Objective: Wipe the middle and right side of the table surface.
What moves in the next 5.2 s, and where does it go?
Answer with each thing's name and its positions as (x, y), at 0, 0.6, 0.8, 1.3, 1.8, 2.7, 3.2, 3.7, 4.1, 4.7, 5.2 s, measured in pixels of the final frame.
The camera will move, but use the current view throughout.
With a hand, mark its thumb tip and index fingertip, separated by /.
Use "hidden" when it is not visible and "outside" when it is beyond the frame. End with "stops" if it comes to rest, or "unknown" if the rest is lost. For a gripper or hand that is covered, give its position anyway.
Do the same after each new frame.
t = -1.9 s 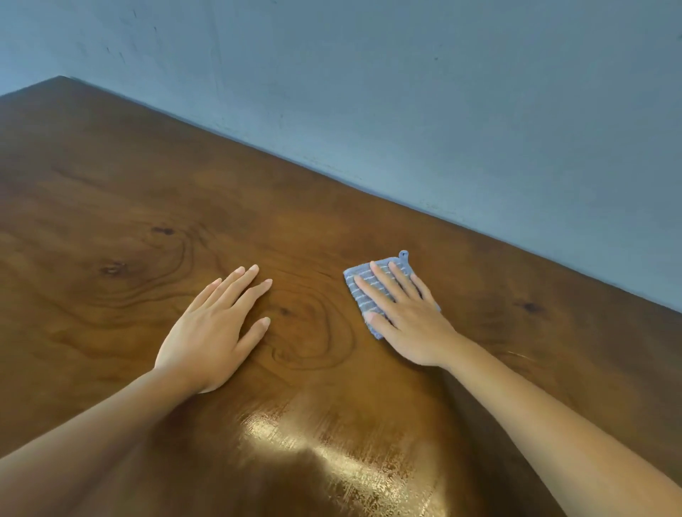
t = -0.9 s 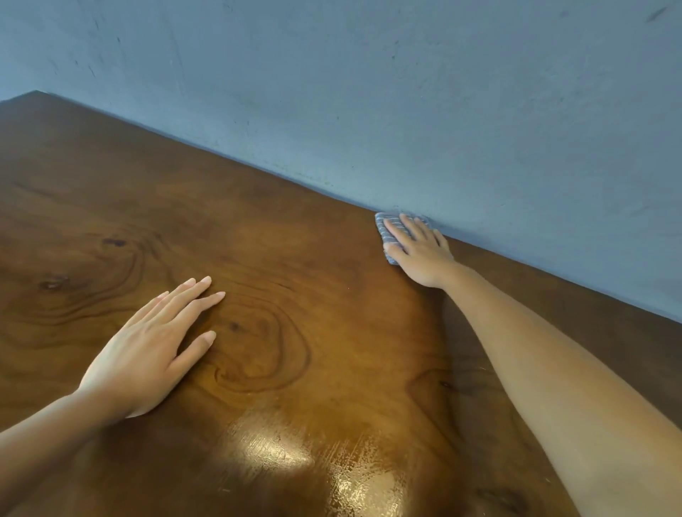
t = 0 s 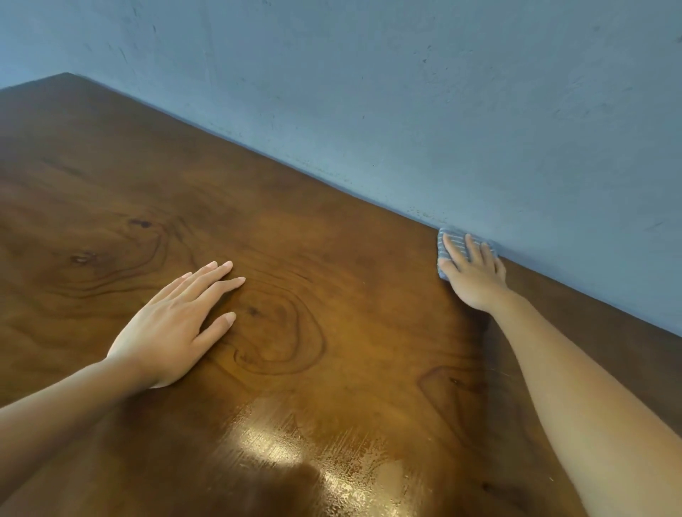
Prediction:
blue cloth with white stripes: (466, 255) (436, 353) (483, 319) (433, 440) (489, 417) outside outside outside outside (591, 473) outside
left hand: (232, 309)/(241, 274) (232, 308)/(241, 272) (231, 310)/(239, 275) (261, 363)/(261, 315) (289, 447)/(289, 373) (291, 445)/(289, 372) (291, 447)/(291, 373) (292, 441)/(290, 372) (312, 432)/(300, 378) (434, 418)/(418, 358) (444, 392)/(426, 340)
right hand: (444, 256)/(447, 236) (413, 363)/(406, 324) (456, 317)/(456, 291) (387, 437)/(397, 385) (450, 406)/(459, 367) outside/(446, 495) outside outside outside (548, 459)/(560, 418) outside

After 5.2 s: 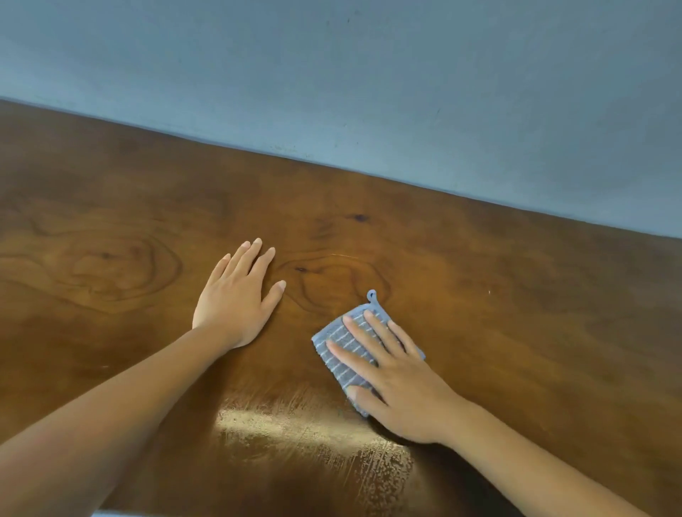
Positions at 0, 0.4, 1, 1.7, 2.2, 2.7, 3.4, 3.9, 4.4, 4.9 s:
blue cloth with white stripes: (367, 354) (395, 232) (377, 251) (390, 226) (436, 200) (433, 258) (450, 263) (486, 252) (472, 366) (483, 369)
left hand: (282, 275)/(270, 243) (281, 275)/(270, 243) (282, 273)/(270, 242) (283, 274)/(271, 242) (283, 274)/(272, 244) (284, 278)/(269, 248) (319, 280)/(303, 251) (397, 355)/(381, 308) (391, 351)/(381, 310) (387, 350)/(380, 310)
right hand: (349, 381)/(332, 337) (370, 236)/(372, 214) (357, 268)/(346, 240) (365, 235)/(361, 211) (421, 206)/(418, 189) (415, 273)/(405, 244) (423, 270)/(422, 243) (462, 253)/(464, 234) (444, 386)/(437, 340) (449, 367)/(453, 330)

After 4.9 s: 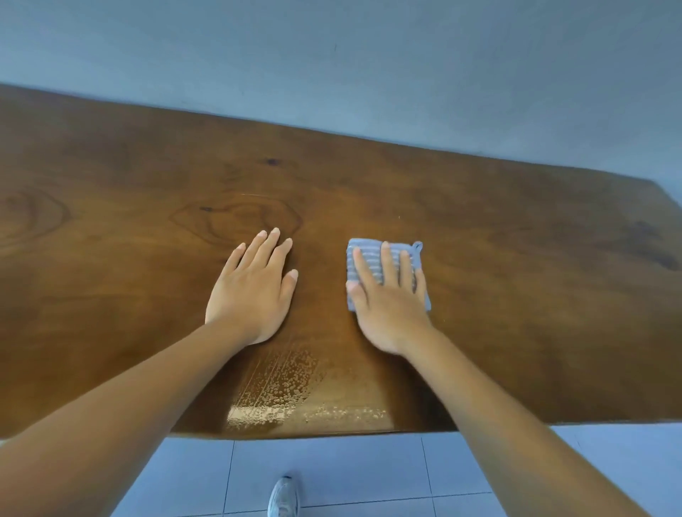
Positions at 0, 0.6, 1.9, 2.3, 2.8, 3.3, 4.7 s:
blue cloth with white stripes: (387, 276) (408, 291) (475, 387) (465, 253) (457, 310) (436, 203) (406, 176)
left hand: (292, 267)/(286, 235) (293, 265)/(286, 235) (296, 265)/(286, 235) (296, 265)/(287, 236) (295, 267)/(289, 238) (298, 264)/(288, 241) (362, 205)/(345, 187)
right hand: (355, 277)/(359, 247) (381, 301)/(376, 269) (459, 422)/(437, 373) (448, 260)/(435, 235) (445, 339)/(420, 302) (414, 208)/(407, 189) (392, 186)/(381, 167)

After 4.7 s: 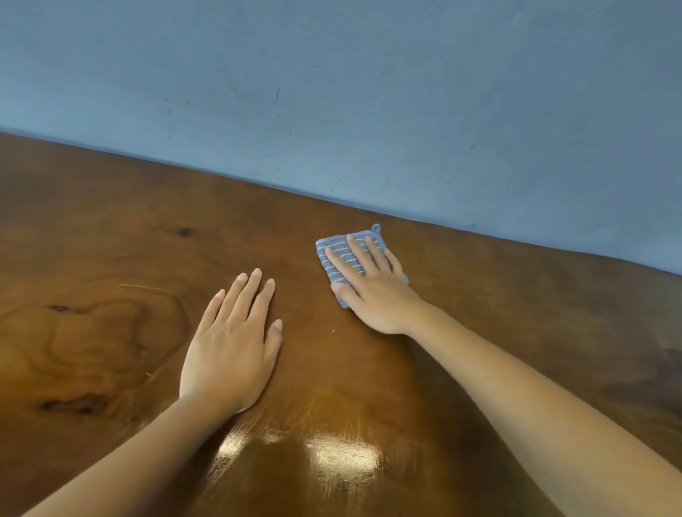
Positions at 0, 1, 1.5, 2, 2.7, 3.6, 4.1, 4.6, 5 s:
blue cloth with white stripes: (359, 265) (444, 276) (460, 269) (462, 320) (473, 483) outside (529, 516) outside outside
left hand: (277, 318)/(268, 279) (277, 307)/(269, 270) (281, 313)/(269, 277) (332, 363)/(304, 322) (355, 426)/(326, 376) stops
right hand: (336, 279)/(330, 247) (431, 293)/(413, 262) (434, 272)/(433, 246) (453, 338)/(430, 304) outside/(426, 458) outside outside/(486, 464) outside outside/(584, 505)

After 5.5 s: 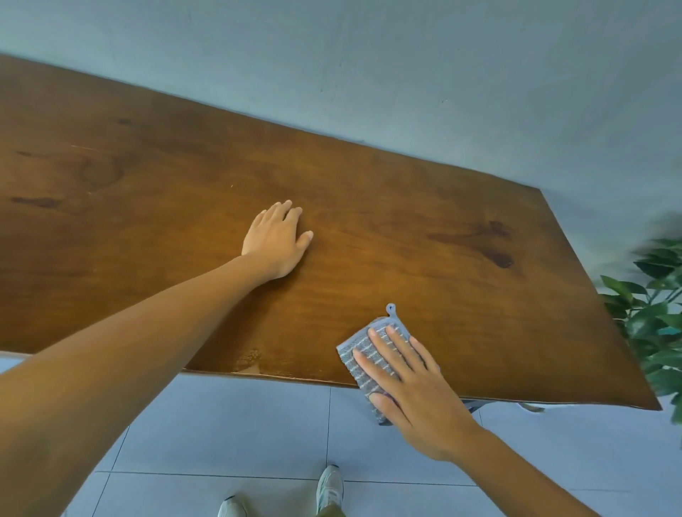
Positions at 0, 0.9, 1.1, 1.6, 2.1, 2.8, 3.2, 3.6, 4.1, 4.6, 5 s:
blue cloth with white stripes: (385, 362) (395, 291) (397, 289) (393, 195) (384, 216) (390, 174) (416, 174) (429, 179) (429, 204) (443, 185) (453, 231)
left hand: (311, 228)/(298, 207) (321, 233)/(309, 208) (321, 232)/(309, 208) (320, 230)/(311, 208) (321, 228)/(311, 207) (321, 225)/(312, 207) (321, 224)/(312, 206) (322, 226)/(311, 209) (386, 227)/(372, 208) (417, 238)/(396, 214) (414, 237)/(394, 214)
right hand: (372, 391)/(361, 351) (381, 310)/(369, 278) (392, 312)/(372, 283) (375, 198)/(374, 181) (382, 232)/(364, 213) (377, 181)/(370, 165) (414, 184)/(399, 169) (414, 183)/(412, 169) (421, 217)/(410, 197) (429, 189)/(425, 174) (449, 246)/(434, 223)

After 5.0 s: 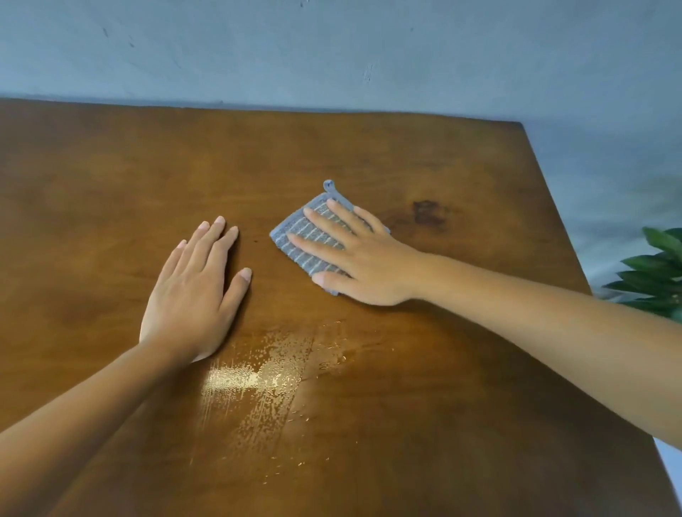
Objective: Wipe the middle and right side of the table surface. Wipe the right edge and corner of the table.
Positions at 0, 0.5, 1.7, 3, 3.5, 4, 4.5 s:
blue cloth with white stripes: (327, 239) (349, 226) (299, 483) (420, 431) (434, 336) (422, 344) (423, 204)
left hand: (247, 266)/(230, 226) (246, 266)/(230, 227) (243, 264)/(230, 226) (247, 262)/(230, 226) (288, 244)/(262, 218) (318, 242)/(294, 208) (317, 240)/(296, 207)
right hand: (317, 268)/(295, 229) (324, 242)/(317, 206) outside/(260, 480) (368, 471)/(373, 395) (420, 367)/(394, 323) (399, 389)/(375, 336) (407, 221)/(387, 195)

